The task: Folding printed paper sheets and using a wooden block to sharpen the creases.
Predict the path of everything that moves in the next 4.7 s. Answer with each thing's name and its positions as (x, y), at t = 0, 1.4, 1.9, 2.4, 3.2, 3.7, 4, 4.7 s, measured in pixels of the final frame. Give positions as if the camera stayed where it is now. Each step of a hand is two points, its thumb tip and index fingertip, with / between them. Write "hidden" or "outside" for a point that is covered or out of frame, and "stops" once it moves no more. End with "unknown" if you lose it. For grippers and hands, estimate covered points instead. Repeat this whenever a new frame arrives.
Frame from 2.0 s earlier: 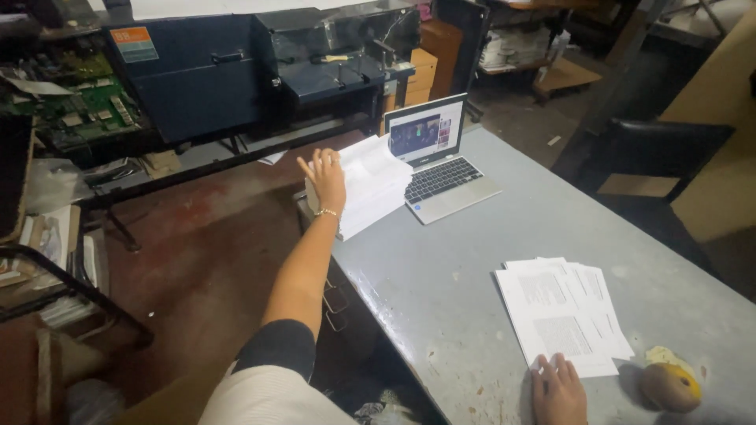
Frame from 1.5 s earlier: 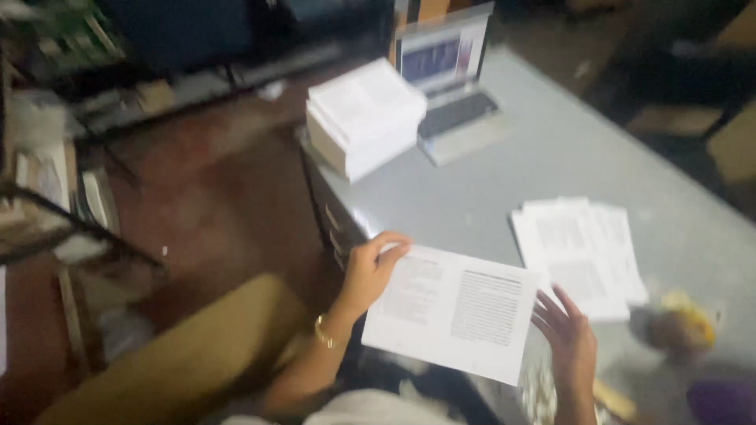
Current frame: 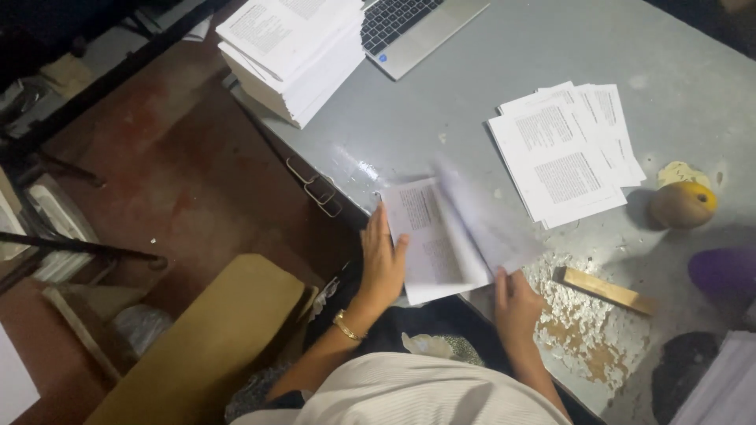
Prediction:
printed text sheet: (449, 236) (429, 231) (431, 247) (442, 249) (447, 268) (463, 226) stops
left hand: (407, 234)/(381, 203) (395, 247)/(379, 229) (404, 254)/(396, 251) (409, 260)/(401, 257) (401, 267)/(398, 265) (429, 224)/(412, 214) (432, 211)/(420, 203) (429, 213)/(419, 205)
right hand: (501, 273)/(503, 281) (465, 269)/(453, 243) (464, 286)/(439, 257) (467, 261)/(482, 246) (506, 286)/(508, 282) (511, 233)/(515, 228) (502, 226)/(508, 225) (502, 229)/(508, 227)

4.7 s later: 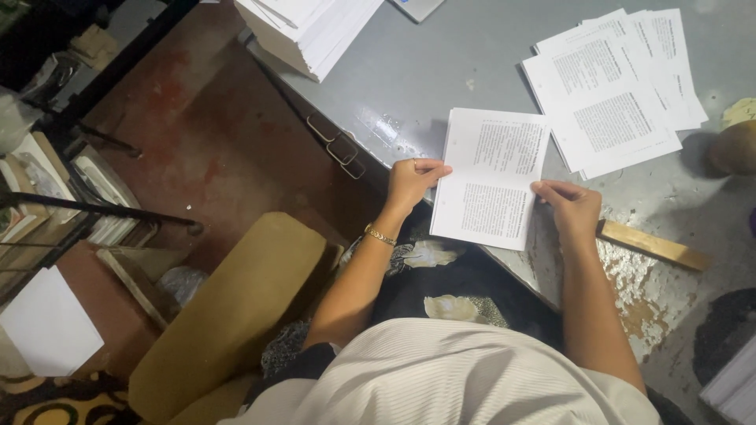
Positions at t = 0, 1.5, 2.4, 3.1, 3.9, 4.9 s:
printed text sheet: (490, 178) (486, 177) (485, 182) (485, 187) (581, 116) hidden
bundle of folded printed sheets: (612, 92) (612, 92) (612, 92) (612, 92) (598, 92) (445, 220)
wooden block: (652, 244) (640, 250) (556, 200) (552, 278) (635, 257) (635, 257)
left hand: (453, 169)/(442, 161) (486, 198)/(476, 174) (481, 203)/(475, 177) (480, 208)/(477, 179) (581, 230)/(576, 154) (425, 226)/(413, 213)
right hand: (532, 185)/(538, 183) (624, 257)/(630, 235) (558, 202)/(536, 197) (546, 275)/(534, 268) (666, 76)/(707, 61) (494, 228)/(530, 191)

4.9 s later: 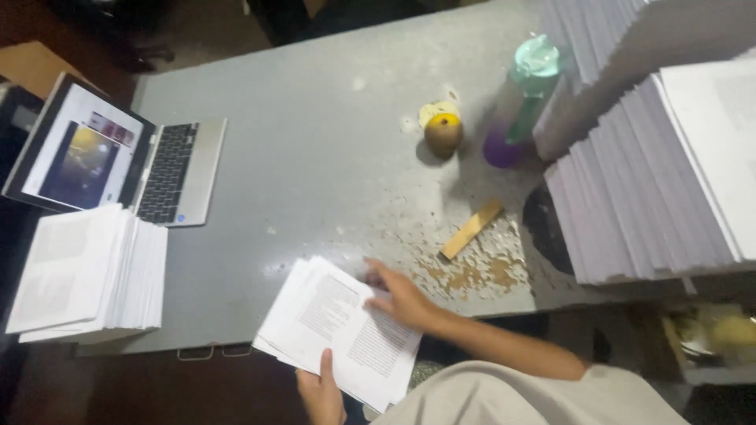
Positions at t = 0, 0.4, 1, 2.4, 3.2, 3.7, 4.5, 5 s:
bundle of folded printed sheets: (340, 331) (341, 295) (344, 294) outside outside outside hidden hidden
left hand: (325, 354)/(312, 350) (327, 318)/(298, 300) (333, 324)/(317, 318) (371, 261)/(381, 256) (377, 267)/(386, 262) (379, 270)/(387, 265) (265, 323)/(275, 314) (57, 284)/outside
right hand: (365, 308)/(363, 262) (379, 269)/(376, 217) (391, 282)/(378, 270) outside outside outside (316, 273)/(305, 244) (313, 276)/(300, 265)

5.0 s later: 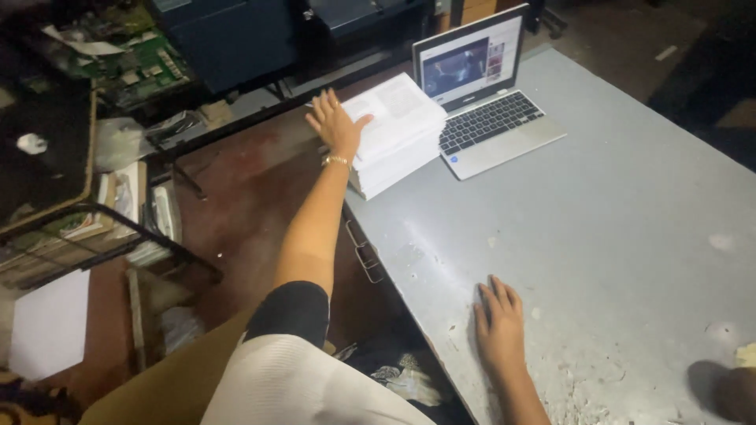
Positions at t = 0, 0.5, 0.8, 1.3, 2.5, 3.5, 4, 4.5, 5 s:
printed sheet with black illustration: (387, 112) (377, 103) (444, 285) (451, 332) (477, 341) (531, 363) (485, 343) (484, 346) (470, 351)
left hand: (369, 111)/(331, 94) (362, 116)/(364, 117) (390, 244)/(378, 235) (380, 307)/(375, 308) (422, 343)/(413, 336) (523, 414)/(541, 389) (446, 355)/(449, 345) (437, 349)/(442, 334) (432, 346)/(425, 335)
right hand: (476, 304)/(479, 284) (474, 299)/(482, 278) (525, 304)/(515, 285) (516, 355)/(517, 324) (444, 403)/(479, 377) outside/(561, 420) (469, 406)/(500, 363) (467, 410)/(488, 368) (484, 423)/(470, 372)

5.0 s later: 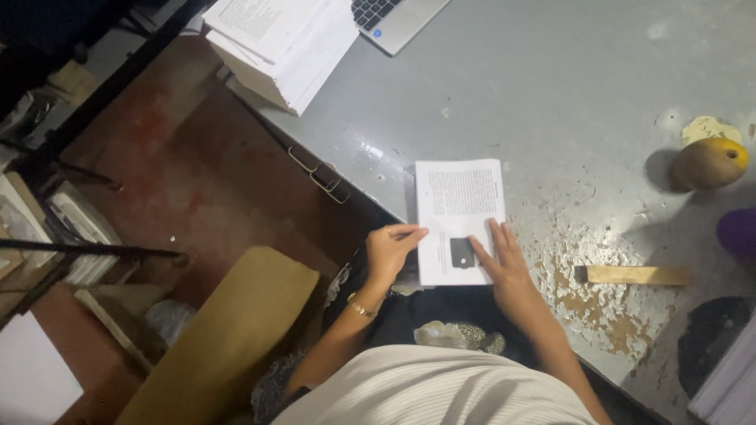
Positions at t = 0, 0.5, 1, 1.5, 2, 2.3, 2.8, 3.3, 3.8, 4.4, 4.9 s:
printed sheet with black illustration: (461, 222) (447, 248) (455, 247) (451, 266) (446, 275) (441, 281) (437, 281) (436, 276) (439, 263) (478, 179) (480, 181)
left hand: (425, 233)/(415, 226) (414, 258)/(405, 248) (413, 257)/(407, 248) (403, 263)/(401, 257) (401, 267)/(400, 262) (404, 267)/(402, 262) (401, 265)/(401, 260) (402, 265)/(400, 258) (401, 258)/(399, 250) (435, 189)/(427, 177) (435, 186)/(429, 177)
right hand: (493, 276)/(468, 239) (472, 263)/(494, 249) (497, 261)/(512, 251) (509, 290)/(517, 280) (511, 316)/(517, 303) (511, 323)/(517, 311) (514, 321)/(519, 310) (515, 317)/(517, 306) (514, 295)/(520, 285) (518, 184)/(523, 183) (519, 189)/(525, 187)

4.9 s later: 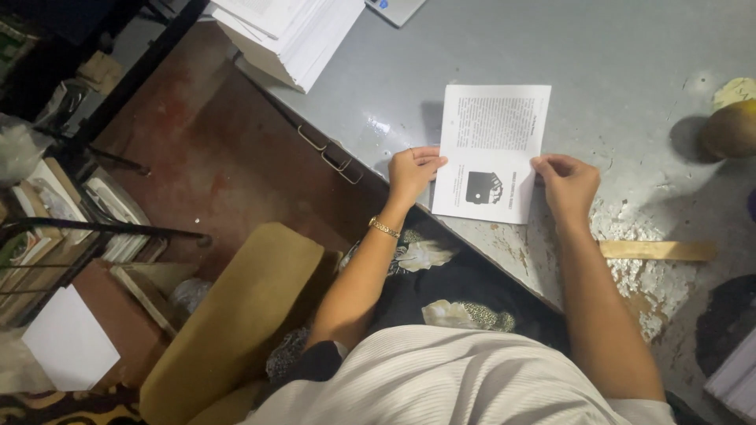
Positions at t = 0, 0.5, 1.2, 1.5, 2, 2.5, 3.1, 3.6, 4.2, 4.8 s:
printed sheet with black illustration: (491, 153) (490, 158) (485, 160) (485, 160) (484, 161) (486, 160) (486, 161) (475, 189) (542, 122) (564, 116)
wooden block: (654, 250) (654, 250) (654, 250) (637, 253) (568, 192) (572, 147) (561, 249) (656, 228) (656, 228) hidden
left hand: (444, 159)/(439, 150) (445, 163)/(442, 155) (493, 201)/(513, 181) (498, 201)/(515, 179) (498, 203)/(513, 163) (497, 205)/(515, 168) (498, 206)/(512, 167) (434, 244)/(460, 222) (330, 165)/(333, 147) outside
right hand: (532, 161)/(539, 159) (533, 168)/(539, 167) (571, 177)/(574, 173) (617, 260)/(620, 239) (547, 191)/(532, 182) (550, 142)/(538, 144) (543, 253)/(526, 247) (563, 232)/(548, 195) (578, 125)/(605, 97) (522, 152)/(556, 122)

